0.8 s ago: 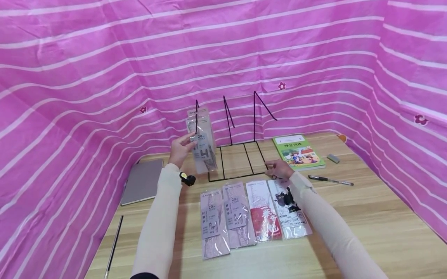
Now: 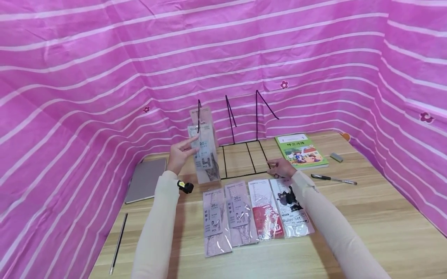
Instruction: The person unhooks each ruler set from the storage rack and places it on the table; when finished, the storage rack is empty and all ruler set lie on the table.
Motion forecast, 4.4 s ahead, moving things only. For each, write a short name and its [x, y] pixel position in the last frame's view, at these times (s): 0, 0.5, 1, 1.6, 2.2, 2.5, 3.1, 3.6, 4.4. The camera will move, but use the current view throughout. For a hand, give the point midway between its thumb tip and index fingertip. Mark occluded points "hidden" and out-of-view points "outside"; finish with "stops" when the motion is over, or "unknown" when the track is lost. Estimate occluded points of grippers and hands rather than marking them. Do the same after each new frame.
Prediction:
pink ruler set in clear packet: [205, 153] [202, 160] [201, 166] [200, 174] [187, 201] [187, 213] [186, 220] stops
left hand: [196, 142] [194, 149] [192, 155] [190, 162] [182, 186] [183, 196] [182, 206] [182, 207] [185, 146]

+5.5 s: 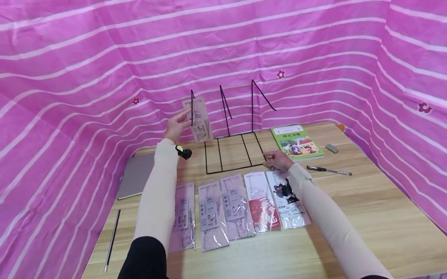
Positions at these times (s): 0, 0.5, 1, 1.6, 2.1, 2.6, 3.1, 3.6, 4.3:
pink ruler set in clear packet: [198, 119] [198, 120] [197, 130] [194, 141] [194, 152] [194, 160] [191, 165] [167, 194] [150, 233]
left hand: [188, 115] [188, 116] [187, 118] [185, 126] [185, 137] [183, 145] [179, 151] [158, 176] [146, 211]

